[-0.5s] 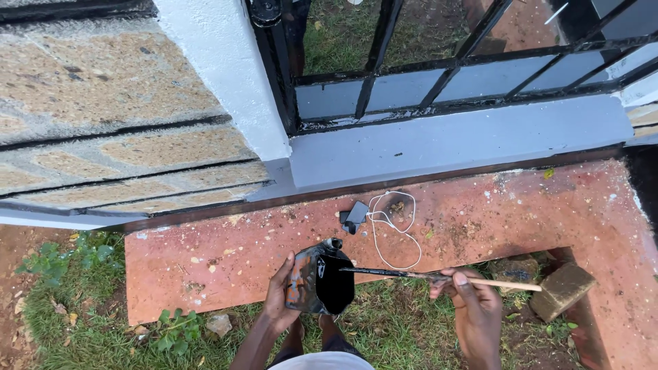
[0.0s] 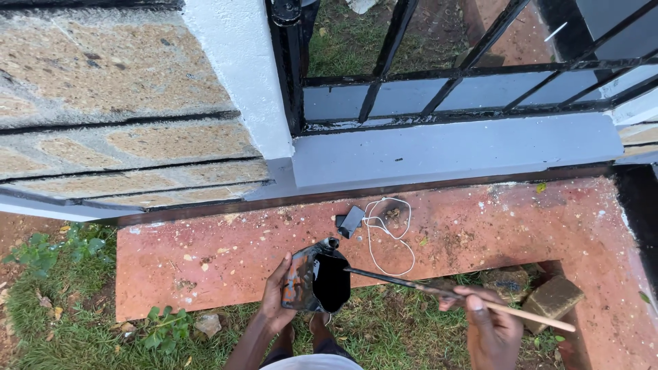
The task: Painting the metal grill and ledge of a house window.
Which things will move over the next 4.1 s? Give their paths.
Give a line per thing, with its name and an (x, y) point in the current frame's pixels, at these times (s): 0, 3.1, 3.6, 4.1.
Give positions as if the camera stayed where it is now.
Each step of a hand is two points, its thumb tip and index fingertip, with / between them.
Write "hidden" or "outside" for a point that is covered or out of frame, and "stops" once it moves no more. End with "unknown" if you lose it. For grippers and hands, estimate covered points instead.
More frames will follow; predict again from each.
cut-open plastic paint container: (318, 279) hidden hidden (289, 303)
thin wooden-handled paintbrush: (459, 298) (419, 170) (429, 173) (448, 175)
right hand: (471, 301)/(459, 289) (425, 173)/(422, 165) (435, 177)/(431, 168) (456, 178)/(451, 170)

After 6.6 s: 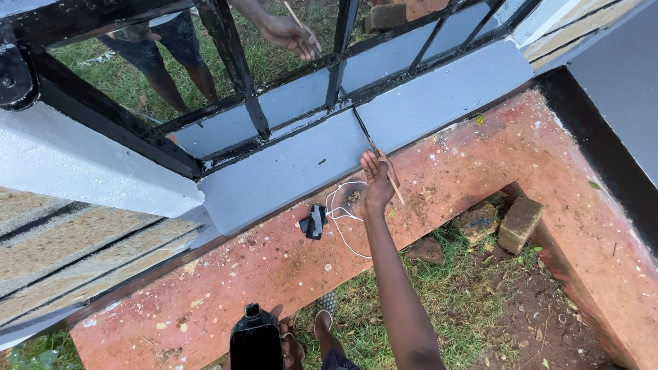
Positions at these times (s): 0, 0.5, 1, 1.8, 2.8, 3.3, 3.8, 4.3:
cut-open plastic paint container: (256, 342) hidden hidden (261, 340) (317, 309) (307, 305) (284, 308) (315, 291)
thin wooden-handled paintbrush: (378, 156) (368, 158) (382, 155) (385, 148) (391, 315) (398, 321) (426, 349) (475, 316)
right hand: (381, 158)/(380, 149) (372, 161)/(371, 153) (390, 155)/(384, 149) (389, 148)/(384, 143) (368, 314)/(363, 308) (388, 332)/(377, 315) (421, 359)/(417, 339) (477, 321)/(470, 306)

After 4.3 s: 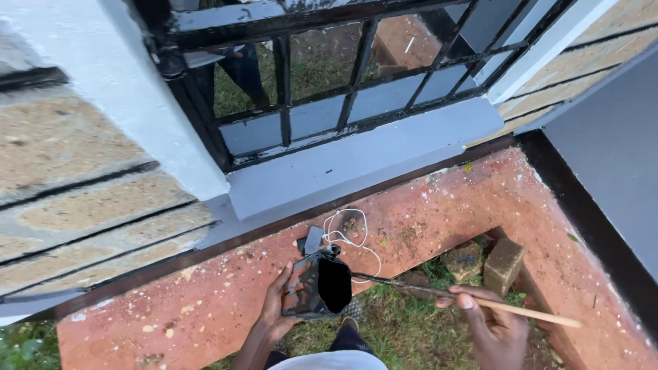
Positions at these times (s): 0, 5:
thin wooden-handled paintbrush: (461, 298) (391, 153)
right hand: (462, 302)/(457, 291) (388, 155)/(387, 148)

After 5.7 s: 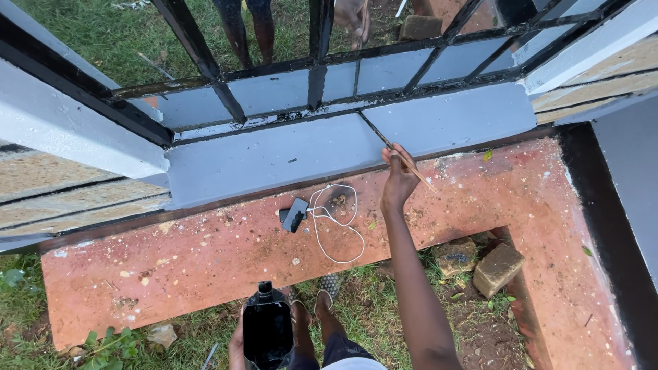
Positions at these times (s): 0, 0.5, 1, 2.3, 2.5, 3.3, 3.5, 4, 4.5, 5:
cut-open plastic paint container: hidden (265, 313) (302, 311) (393, 244) (388, 245) (374, 252) (378, 261) (356, 299) stops
thin wooden-handled paintbrush: (397, 152) (428, 184) (426, 344) (528, 197) (540, 197) (490, 173) (434, 143) (407, 125) (413, 127) (423, 128)
right hand: (393, 154)/(396, 145) (433, 183)/(427, 175) (408, 340)/(405, 329) (525, 205)/(516, 193) (543, 202)/(536, 192) (507, 177)/(494, 165) (448, 149)/(438, 140) (414, 127)/(408, 121) (417, 127)/(411, 121) (428, 130)/(424, 122)

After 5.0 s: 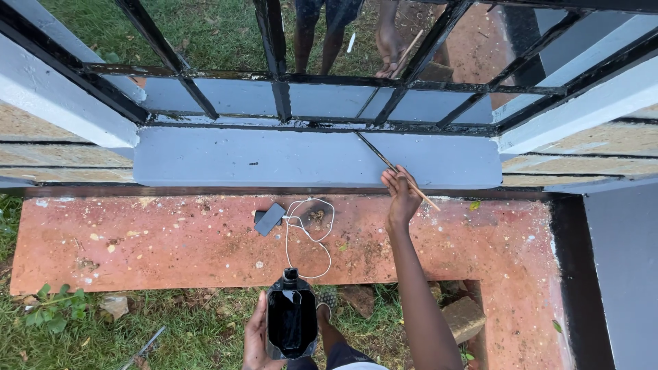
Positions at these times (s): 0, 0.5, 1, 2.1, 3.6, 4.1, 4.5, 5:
thin wooden-handled paintbrush: (397, 171) (381, 166) (390, 168) (399, 171) (419, 178) (419, 172) (421, 171) (435, 177)
right hand: (400, 173)/(400, 165) (387, 169)/(381, 164) (397, 167)/(391, 162) (401, 175)/(400, 166) (419, 181)/(419, 172) (424, 174)/(419, 168) (427, 170)/(419, 165) (441, 176)/(435, 171)

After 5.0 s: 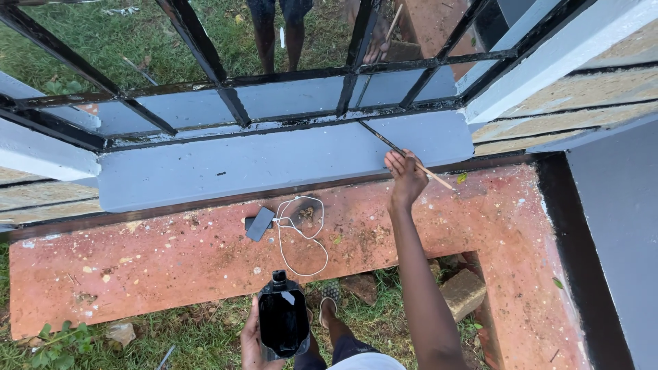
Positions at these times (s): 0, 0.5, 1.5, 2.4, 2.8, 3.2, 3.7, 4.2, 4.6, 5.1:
cut-open plastic paint container: (283, 320) (298, 295) (305, 289) (315, 293) (311, 287) (312, 283) (313, 283) (330, 277) (322, 290) (293, 306)
thin wooden-handled paintbrush: (406, 155) (413, 263) (448, 283) (382, 274) (435, 287) (468, 282) (467, 259) (432, 231) (414, 177) (401, 153)
left hand: (255, 302)/(278, 291) (262, 284)/(289, 273) (270, 279)/(291, 276) (275, 276)/(300, 276) (274, 273)/(298, 273) (277, 270)/(299, 269) (278, 267)/(301, 265) (298, 257)/(319, 256) (291, 268)/(316, 266) (265, 289)/(283, 282)
right hand: (411, 154)/(406, 149) (423, 261)/(415, 260) (449, 295)/(441, 288) (372, 281)/(362, 276) (429, 297)/(416, 287) (472, 288)/(463, 276) (488, 259)/(477, 252) (461, 233)/(450, 228) (431, 186)/(422, 174) (409, 156)/(403, 149)

